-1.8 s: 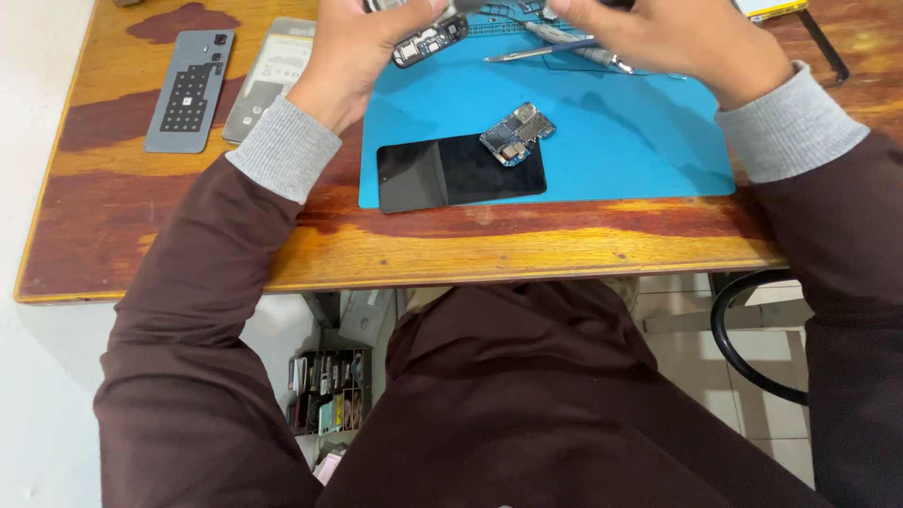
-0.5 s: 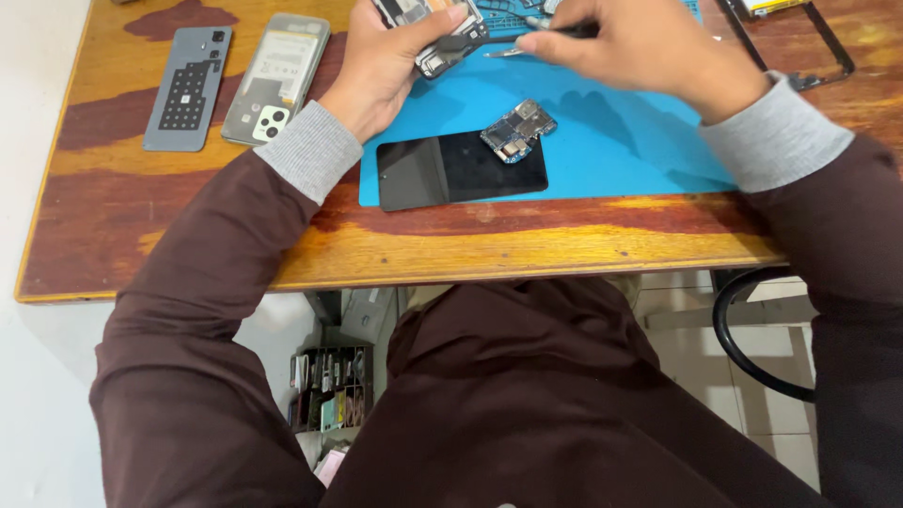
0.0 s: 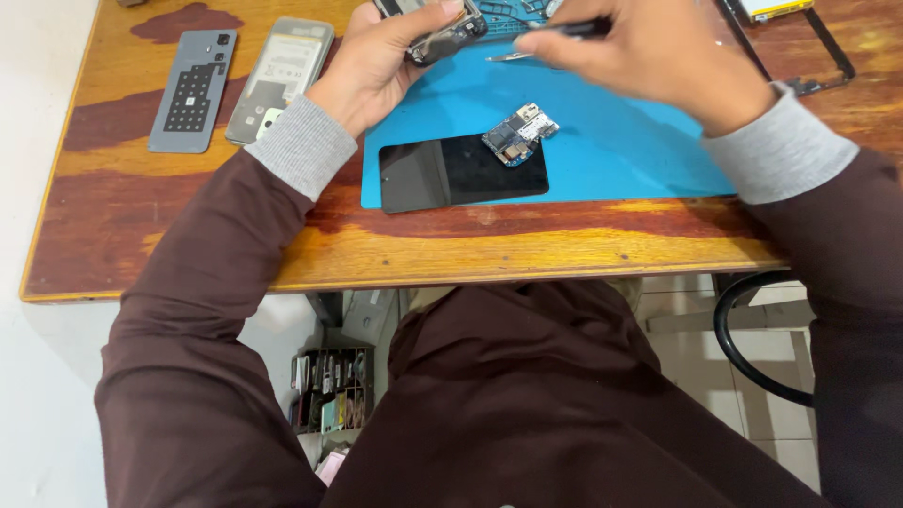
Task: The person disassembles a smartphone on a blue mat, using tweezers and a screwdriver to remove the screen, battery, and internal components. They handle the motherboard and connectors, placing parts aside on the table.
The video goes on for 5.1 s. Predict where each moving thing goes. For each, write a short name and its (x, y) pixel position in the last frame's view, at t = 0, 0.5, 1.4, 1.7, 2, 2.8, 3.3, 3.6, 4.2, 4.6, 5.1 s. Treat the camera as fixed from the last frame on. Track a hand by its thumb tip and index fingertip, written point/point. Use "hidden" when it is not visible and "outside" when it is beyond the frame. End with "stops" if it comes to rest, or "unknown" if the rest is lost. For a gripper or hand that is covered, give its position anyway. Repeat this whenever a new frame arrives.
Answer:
open phone chassis with orange flex cable: (429, 20) (426, 19) (432, 22) (442, 11) (445, 10) (445, 9) (451, 11) (447, 11) (458, 9) (474, 14) (480, 15)
black cleaning brush: (564, 30) (543, 21) (551, 14) (589, 11) (519, 105) (515, 104) (514, 102) (508, 111) (530, 38) (571, 7) (553, 12)
left hand: (447, 10)/(450, 4) (442, 5)/outside (453, 21)/(445, 0) (464, 21)/outside (480, 28)/outside (473, 22)/outside (476, 33)/outside (475, 34)/outside (470, 19)/outside (485, 43)/outside (492, 57)/outside
right hand: (541, 56)/(557, 40) (540, 41)/(561, 6) (580, 10)/(599, 10) (562, 45)/(579, 12) (506, 60)/(505, 36) (512, 55)/(522, 32) (515, 59)/(504, 35) (507, 63)/(506, 42) (532, 41)/(532, 20) (524, 33)/(543, 48) (521, 53)/(538, 64)

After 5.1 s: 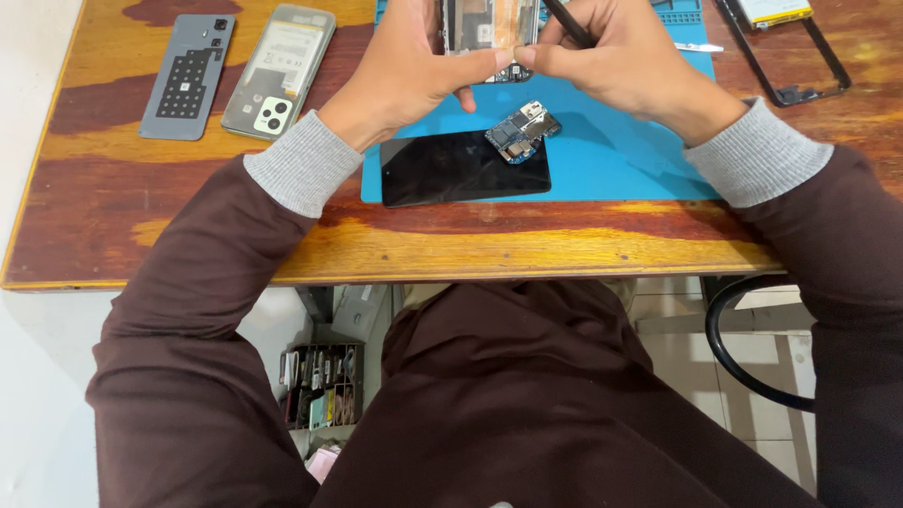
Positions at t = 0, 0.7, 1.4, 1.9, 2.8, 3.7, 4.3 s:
open phone chassis with orange flex cable: (490, 17) (502, 22) (514, 28) (528, 6) (542, 3) outside outside
black cleaning brush: (562, 17) (583, 16) (533, 35) (590, 4) (584, 3) (551, 6) outside
left hand: (501, 59)/outside (505, 66)/(509, 3) (507, 94)/(512, 35) (513, 42)/(513, 7) (524, 60)/(522, 53) (528, 70)/(529, 74) (524, 60)/(532, 56)
right hand: (528, 57)/(545, 69) (536, 50)/(566, 69) (522, 89)/(544, 100) (550, 17)/(563, 45) (543, 41)/(551, 46) (553, 76)/(564, 87) (558, 57)/(577, 75)

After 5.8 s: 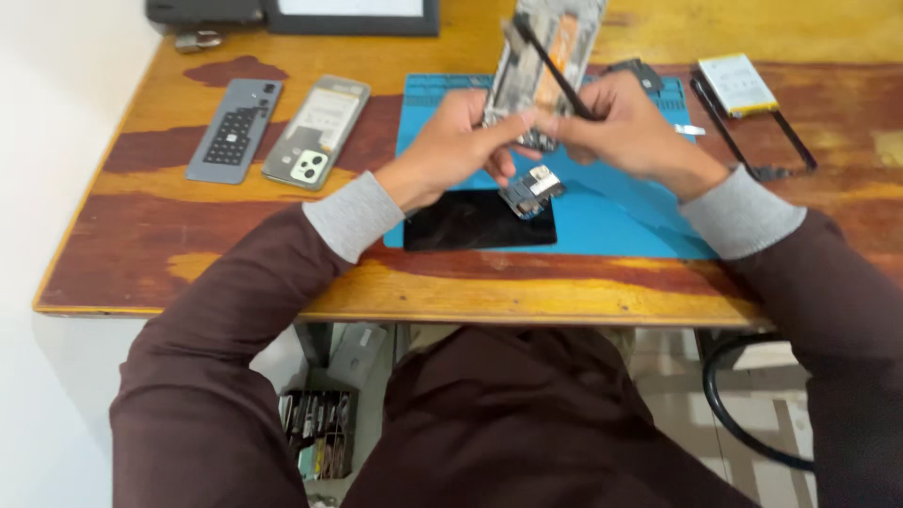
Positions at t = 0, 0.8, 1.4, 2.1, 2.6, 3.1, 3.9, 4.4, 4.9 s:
open phone chassis with orange flex cable: (545, 59) (546, 63) (524, 79) (440, 60) (456, 78) (459, 114) (453, 122) stops
black cleaning brush: (556, 73) (549, 84) (541, 94) (563, 103) (557, 87) (570, 87) (553, 86) (551, 103) (541, 122)
left hand: (530, 112)/(532, 128) (523, 109)/(522, 128) (512, 96)/(517, 106) (422, 45)/(440, 51) (441, 41)/(453, 43) (484, 138)/(462, 56) (463, 162)/(466, 79) stops
right hand: (548, 123)/(570, 146) (538, 134)/(559, 149) (533, 149)/(552, 158) (557, 110)/(579, 92) (554, 118)/(563, 89) (595, 93)/(601, 84) (570, 87)/(593, 96) (568, 99)/(588, 104) (560, 122)/(584, 127)

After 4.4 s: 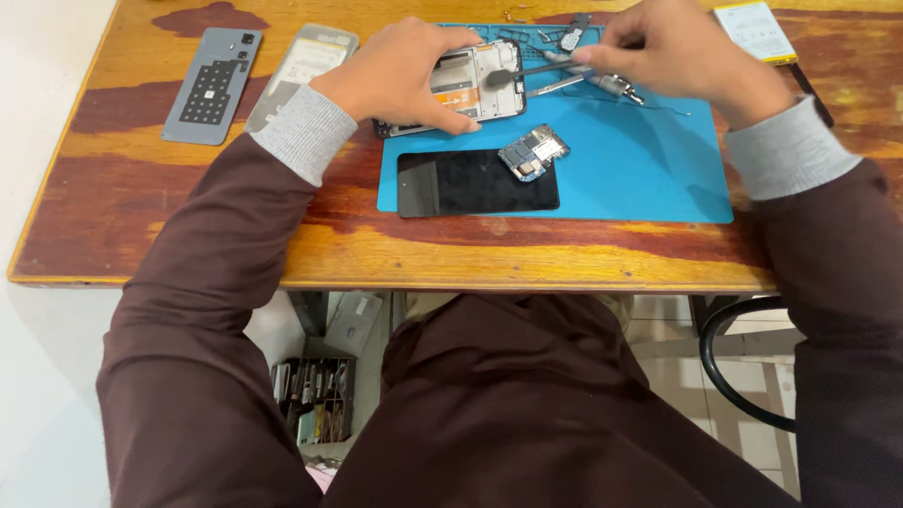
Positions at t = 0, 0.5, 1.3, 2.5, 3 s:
open phone chassis with orange flex cable: (457, 86) (455, 83) (461, 88) (475, 59) (496, 54)
black cleaning brush: (562, 65) (550, 87) (567, 53) hidden hidden
blue phone motherboard: (533, 152) (533, 152) (533, 152) (577, 54) (577, 29)
left hand: (468, 128)/(474, 37) (466, 128)/(470, 37) (476, 128)/(485, 40) (494, 84)/(474, 13) (506, 67)/(485, 8)
right hand: (580, 61)/(601, 67) (571, 86)/(596, 92) (597, 56)/(608, 63) (588, 26)/(602, 60) (603, 16)/(622, 48)

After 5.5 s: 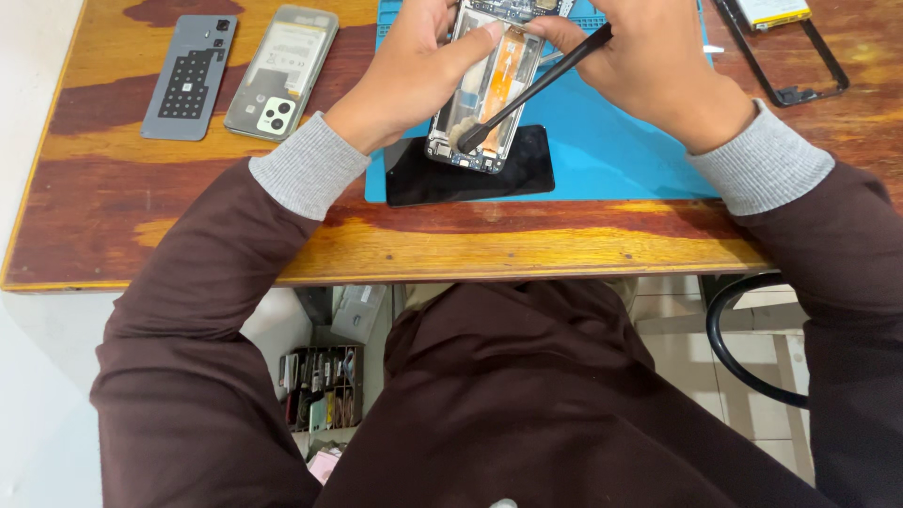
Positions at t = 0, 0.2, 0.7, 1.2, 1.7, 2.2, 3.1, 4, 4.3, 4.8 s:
open phone chassis with orange flex cable: (494, 73) (493, 76) (485, 81) (481, 91) (481, 85) (483, 80) (478, 77) (493, 98) (492, 101) (483, 108)
black cleaning brush: (543, 80) (552, 87) (554, 103) (540, 120) (535, 106) (535, 131) (557, 86) (575, 24) (566, 29) (546, 33)
blue phone motherboard: (522, 8) (509, 11) (508, 18) (492, 26) (493, 20) (491, 18) (494, 13) (506, 31) (508, 35) (502, 40)
left hand: (492, 32)/(498, 9) (494, 31)/(500, 5) (488, 17)/(497, 9) (482, 8)/(494, 12) (486, 12)/(490, 1) (487, 14)/(488, 8) (489, 17)/outside (498, 19)/(507, 35) (504, 25)/(509, 39) (499, 30)/(505, 29)
right hand: (552, 32)/(562, 0) (552, 26)/(558, 5) (538, 56)/(539, 7) (526, 63)/(529, 8) (534, 55)/(528, 3) (526, 60)/(515, 37) (538, 36)/outside (525, 53)/(537, 49) (521, 64)/(529, 57) (517, 70)/(514, 52)

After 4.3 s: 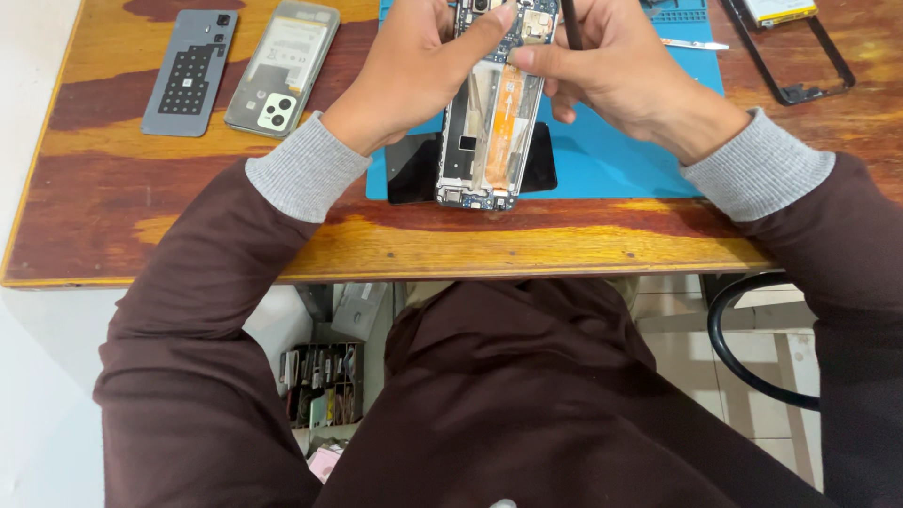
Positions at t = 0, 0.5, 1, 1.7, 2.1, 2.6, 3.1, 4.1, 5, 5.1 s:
open phone chassis with orange flex cable: (494, 96) (485, 103) (486, 101) (502, 90) (525, 75) (531, 43) (527, 49) (464, 4) (433, 36) (444, 37)
black cleaning brush: (570, 23) (549, 26) (551, 16) outside outside outside outside outside (610, 16) (610, 16)
blue phone motherboard: (511, 28) (504, 34) (503, 28) (498, 11) outside outside outside hidden hidden outside
left hand: (507, 17)/(512, 33) (502, 23)/(508, 22) (506, 20)/(507, 20) (496, 2)/outside outside outside outside/(506, 4) outside (466, 11)/outside (479, 62)/outside
right hand: (524, 59)/(532, 51) (520, 64)/(517, 46) (517, 58)/(513, 46) (524, 28)/(521, 17) (536, 24)/(534, 3) outside outside outside outside unknown

